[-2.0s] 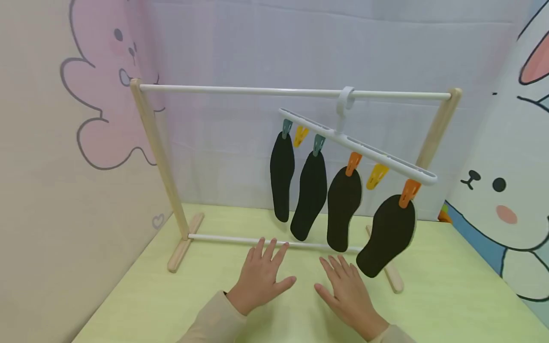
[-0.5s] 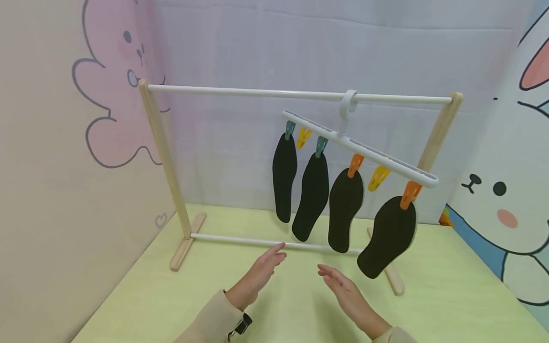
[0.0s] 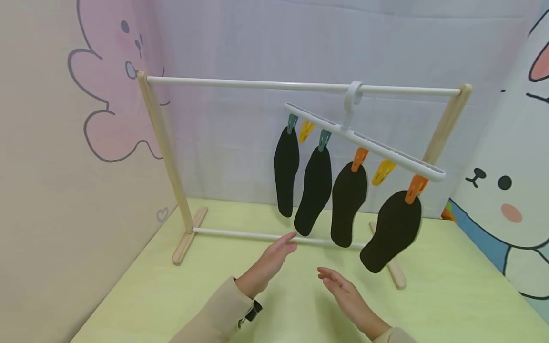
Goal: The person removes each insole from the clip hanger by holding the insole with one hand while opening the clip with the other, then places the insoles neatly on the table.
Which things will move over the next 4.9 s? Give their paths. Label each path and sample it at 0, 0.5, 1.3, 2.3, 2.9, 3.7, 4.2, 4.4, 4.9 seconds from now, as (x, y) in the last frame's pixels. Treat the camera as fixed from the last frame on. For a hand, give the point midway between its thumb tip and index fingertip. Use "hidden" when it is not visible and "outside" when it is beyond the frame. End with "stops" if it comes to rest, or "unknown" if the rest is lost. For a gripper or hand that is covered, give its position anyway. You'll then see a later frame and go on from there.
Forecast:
black insole: (394, 230) (394, 230) (394, 230) (394, 230) (394, 230) (381, 238) (366, 244) (360, 247) (355, 252)
left hand: (295, 239) (308, 228) (326, 221) (338, 226) unknown
right hand: (319, 274) (320, 274) (335, 282) (371, 282) (383, 265) (363, 274) (344, 279) (336, 283) (332, 289)

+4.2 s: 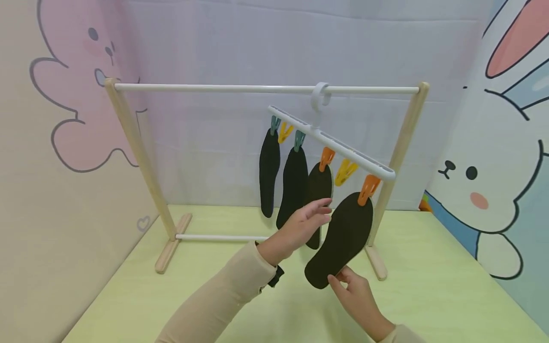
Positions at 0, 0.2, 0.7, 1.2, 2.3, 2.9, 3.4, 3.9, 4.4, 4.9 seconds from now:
black insole: (343, 238) (337, 241) (332, 247) (332, 246) (337, 244) stops
left hand: (329, 209) (330, 207) (341, 201) (342, 197) (351, 194) (353, 188) (355, 185) stops
right hand: (325, 274) (318, 278) (314, 284) (315, 285) (324, 273) stops

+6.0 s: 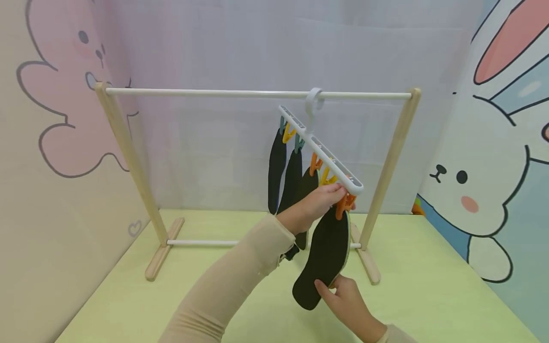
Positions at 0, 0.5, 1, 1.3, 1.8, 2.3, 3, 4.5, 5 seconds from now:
black insole: (326, 256) (326, 256) (329, 255) (330, 255) (325, 254) (323, 252) (317, 249) stops
white hanger with colored clips: (307, 136) (307, 138) (308, 139) (305, 139) (297, 138) (287, 138) (264, 138) stops
left hand: (352, 189) (350, 190) (350, 191) (349, 191) (342, 191) (336, 187) (324, 183) (320, 178) (319, 178)

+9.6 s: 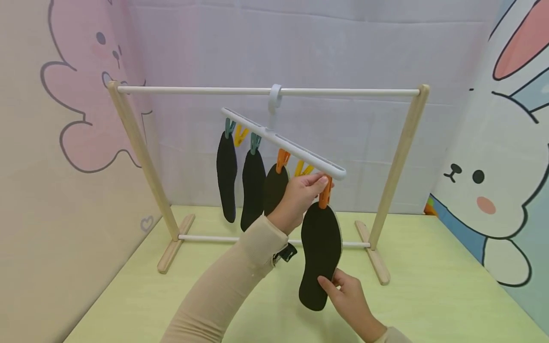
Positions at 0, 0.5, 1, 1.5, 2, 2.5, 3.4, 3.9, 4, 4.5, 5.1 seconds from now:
black insole: (321, 254) (322, 257) (321, 258) (321, 259) (322, 261) (325, 260) (338, 259) (338, 264) (341, 265) (348, 265) (354, 264)
left hand: (327, 177) (328, 177) (326, 175) (323, 174) (322, 175) (323, 178) (320, 182) stops
right hand: (318, 281) (319, 283) (318, 284) (319, 285) (319, 286) (323, 286) (337, 287) (339, 292) (342, 293) (349, 293) (352, 290)

